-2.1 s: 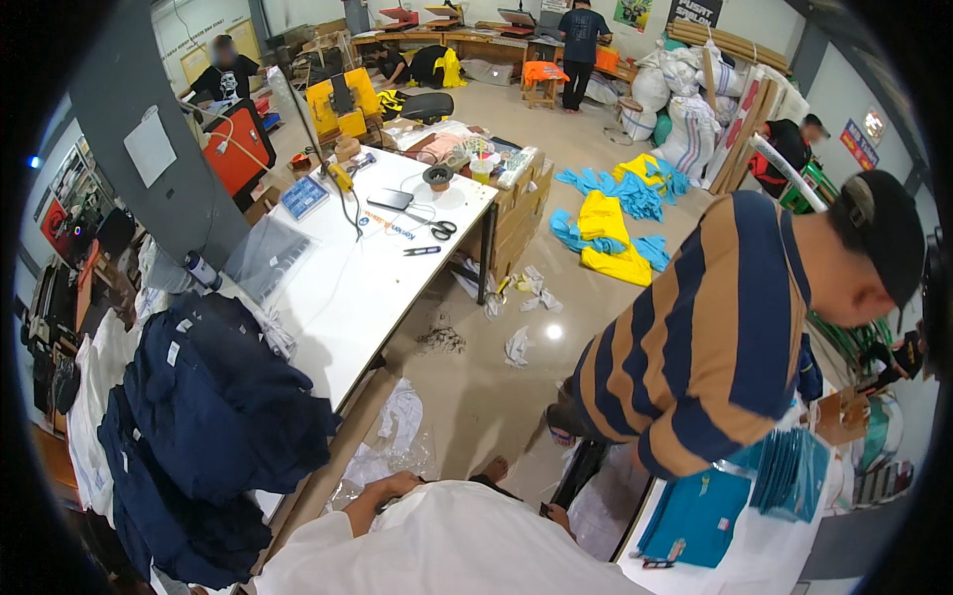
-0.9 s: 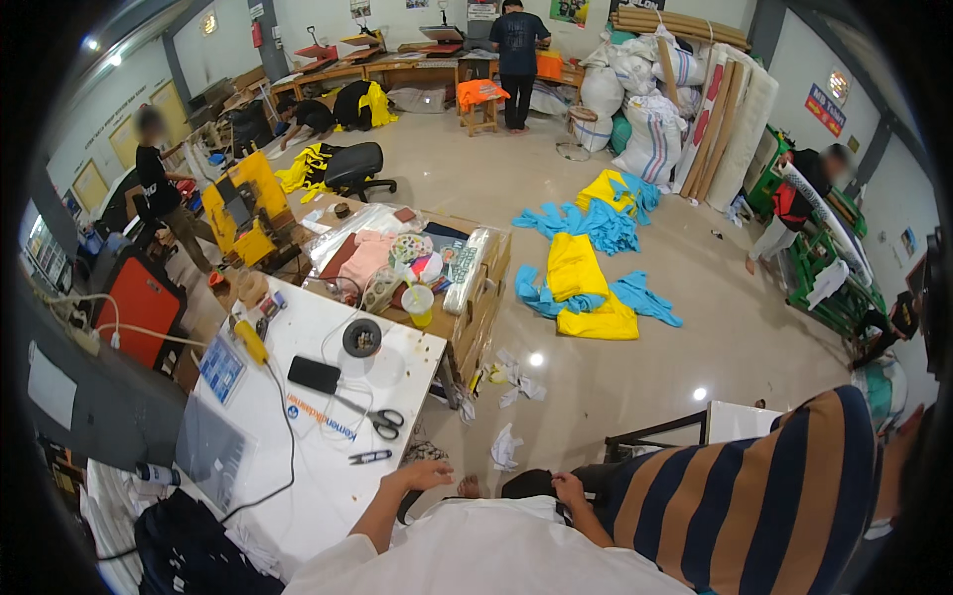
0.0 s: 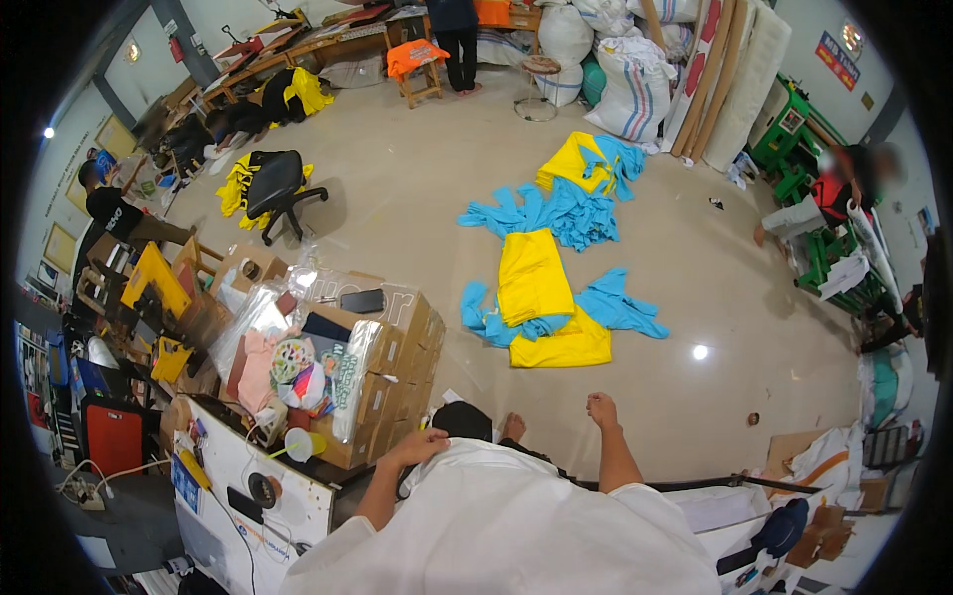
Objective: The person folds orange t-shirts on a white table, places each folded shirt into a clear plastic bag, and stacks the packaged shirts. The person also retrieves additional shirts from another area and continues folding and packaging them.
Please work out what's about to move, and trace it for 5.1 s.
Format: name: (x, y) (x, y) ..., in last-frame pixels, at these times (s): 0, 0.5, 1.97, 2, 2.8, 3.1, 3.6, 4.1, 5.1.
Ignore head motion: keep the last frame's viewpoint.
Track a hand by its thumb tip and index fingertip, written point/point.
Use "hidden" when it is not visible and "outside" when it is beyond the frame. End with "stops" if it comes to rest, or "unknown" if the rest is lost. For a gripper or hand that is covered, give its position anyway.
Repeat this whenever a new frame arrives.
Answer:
left hand: (449, 444)/(445, 437) (453, 328)/(452, 328) (416, 205)/(416, 214) (413, 206)/(414, 216) (365, 124)/(367, 131) (371, 116)/(371, 123) (359, 96)/(358, 102) (346, 95)/(347, 99) (303, 96)/(302, 102)
right hand: (589, 396)/(587, 399) (581, 388)/(584, 391) (439, 109)/(441, 104) (428, 98)/(432, 92) (459, 121)/(472, 120) (423, 93)/(428, 90) (399, 65)/(405, 56) (396, 72)/(407, 68) (411, 71)/(423, 80)

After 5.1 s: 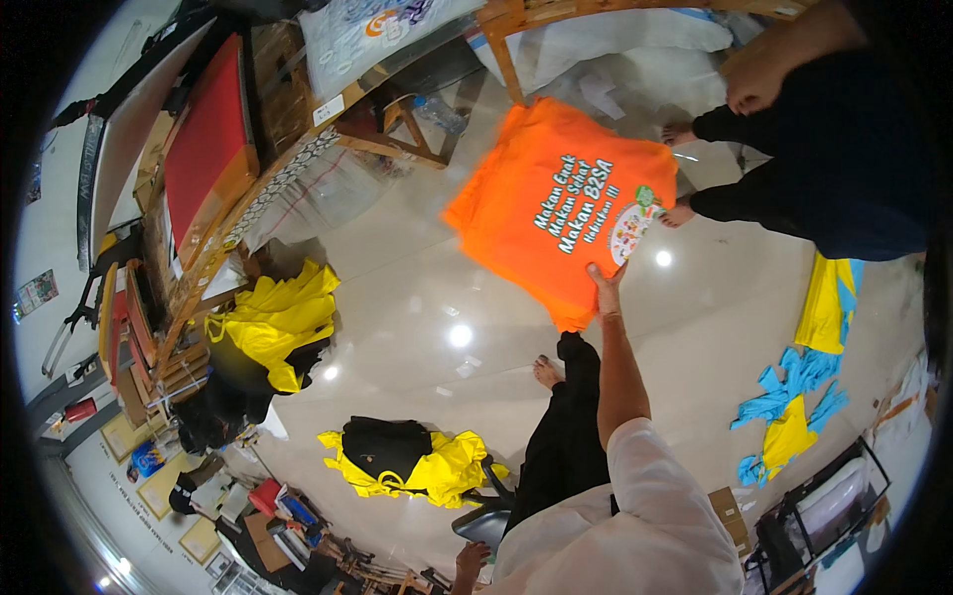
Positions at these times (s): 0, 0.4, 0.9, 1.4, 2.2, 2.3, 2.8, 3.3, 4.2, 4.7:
stack of orange t-shirts: (558, 205) (569, 205) (583, 208) (596, 193) outside outside outside outside outside (774, 592)
left hand: (477, 543)/(484, 540) (486, 532)/(488, 530) (460, 508)/(458, 504) (390, 433)/(394, 430) (514, 399)/(511, 382) (514, 405)/(516, 382) (772, 562)/(804, 528) (731, 494)/(743, 470) (761, 494)/(778, 475) (772, 511)/(778, 495)
right hand: (592, 263)/(616, 252) (613, 269)/(602, 263) (607, 279)/(598, 266) (603, 173)/(602, 149) (627, 566)/(636, 535) (633, 572)/(641, 550) outside outside (733, 591)/(739, 581) (755, 588)/(759, 581)

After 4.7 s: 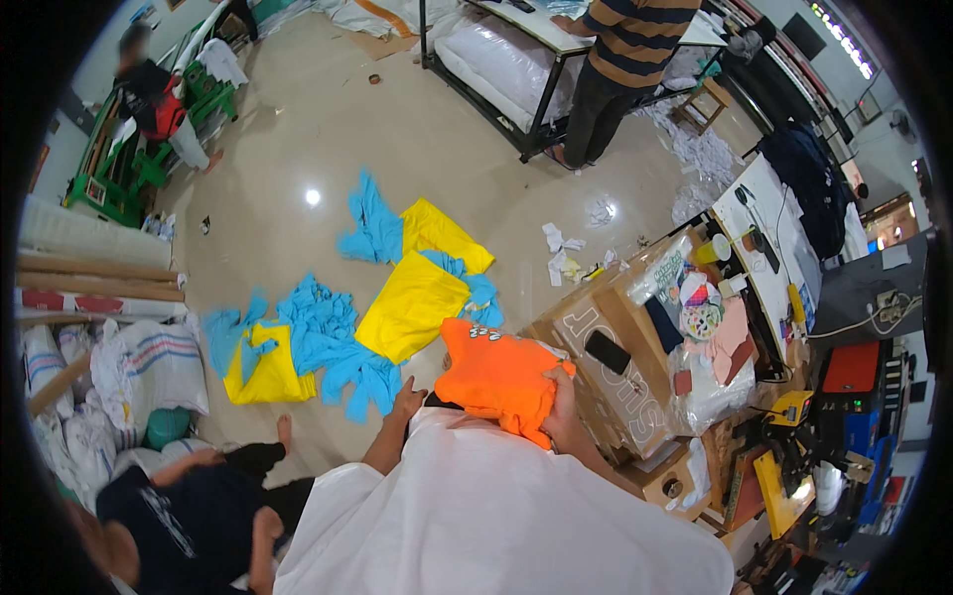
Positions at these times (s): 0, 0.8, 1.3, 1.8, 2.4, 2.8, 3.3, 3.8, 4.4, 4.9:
stack of orange t-shirts: (499, 378) (557, 184) (643, 144) (691, 134) (705, 108) (681, 86) (700, 100) (724, 60) (701, 7) (667, 36)
left hand: (425, 391)/(411, 378) (444, 279)/(435, 280) (570, 154)/(561, 156) (599, 141)/(592, 145) (656, 124)/(649, 128) (661, 126)/(654, 132) (663, 128)/(658, 134) (708, 83)/(704, 88) (691, 0)/(691, 2) (663, 25)/(660, 29)
right hand: (540, 377)/(531, 358) (605, 167)/(591, 160) (680, 138)/(672, 135) (720, 128)/(713, 128) (722, 99)/(717, 98) (707, 78)/(695, 78) (715, 87)/(709, 87) (738, 51)/(731, 50) (726, 13)/(722, 10) (687, 37)/(682, 38)

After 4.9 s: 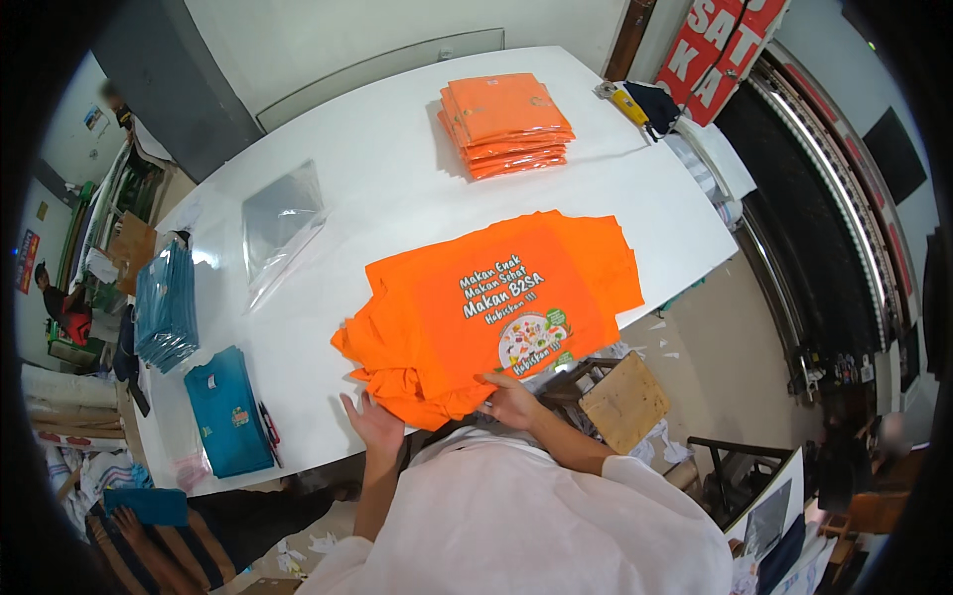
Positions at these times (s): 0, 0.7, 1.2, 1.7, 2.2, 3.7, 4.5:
stack of orange t-shirts: (488, 309) (492, 313) (470, 311) (446, 309) stops
orange printed t-shirt: hidden hidden hidden (450, 322) (450, 322) (393, 269) (438, 286)
left hand: (344, 392)/(373, 371) (444, 378)/(452, 375) (380, 360)/(389, 338) (315, 310)/(340, 297) (402, 334)/(378, 318) (221, 260)/(240, 255) (371, 391)/(377, 407)
right hand: (487, 372)/(475, 371) (579, 335)/(559, 329) (582, 285)/(571, 276) (557, 233)/(545, 232) (490, 297)/(500, 272) (598, 156)/(575, 160) (545, 275)/(552, 279)

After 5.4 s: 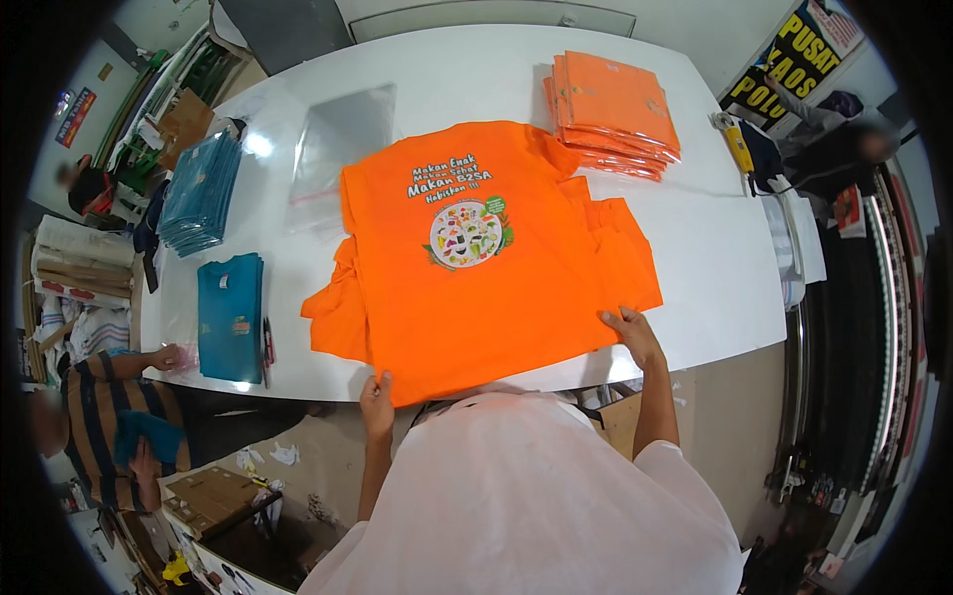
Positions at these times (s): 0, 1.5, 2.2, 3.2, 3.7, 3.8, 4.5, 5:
orange printed t-shirt: (476, 265) (454, 228) (491, 203) (486, 254) (485, 247) (484, 246) (469, 195) (466, 206)
left hand: (387, 372)/(385, 393) (118, 167)/(121, 153) (312, 308)/(300, 294) (393, 361)/(380, 377) (390, 357)/(394, 351) (389, 359)/(393, 352) (248, 191)/(256, 183) (126, 109)/(146, 92)
right hand: (606, 310)/(599, 313) (798, 66)/(772, 40) (679, 248)/(679, 234) (600, 319)/(607, 327) (617, 300)/(613, 307) (619, 298)/(617, 307) (689, 108)/(676, 101) (799, 42)/(775, 28)

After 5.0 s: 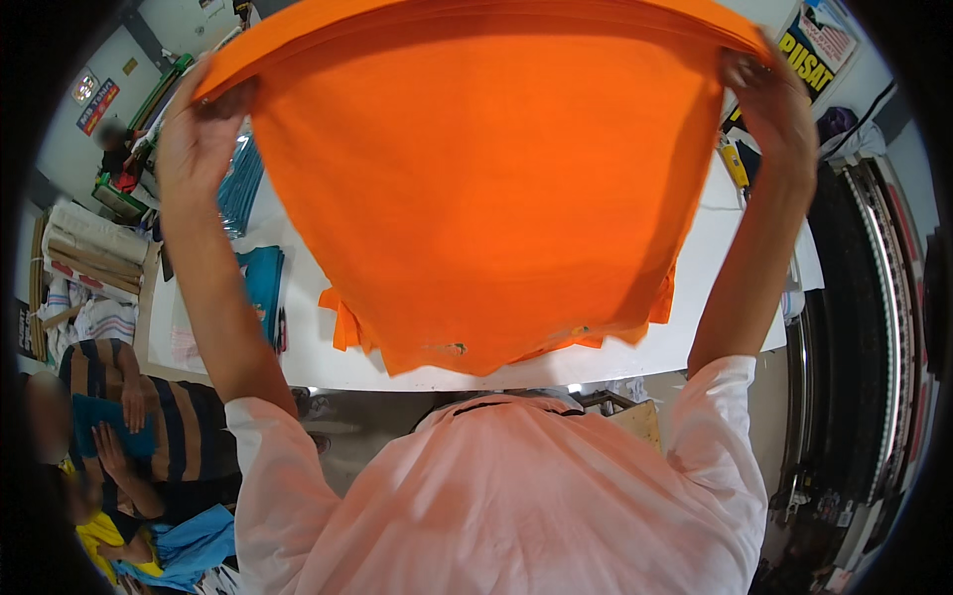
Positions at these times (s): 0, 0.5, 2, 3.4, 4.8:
orange printed t-shirt: (484, 171) (480, 80) (487, 236) (430, 78) (514, 239)
left hand: (196, 67)/(212, 59) (175, 131)/(194, 113) (395, 331)/(391, 337) (178, 79)/(185, 60) (400, 283)/(393, 280)
right hand: (760, 40)/(740, 32) (762, 76)/(747, 61) (597, 313)/(595, 311) (786, 36)/(772, 18) (615, 328)/(613, 334)

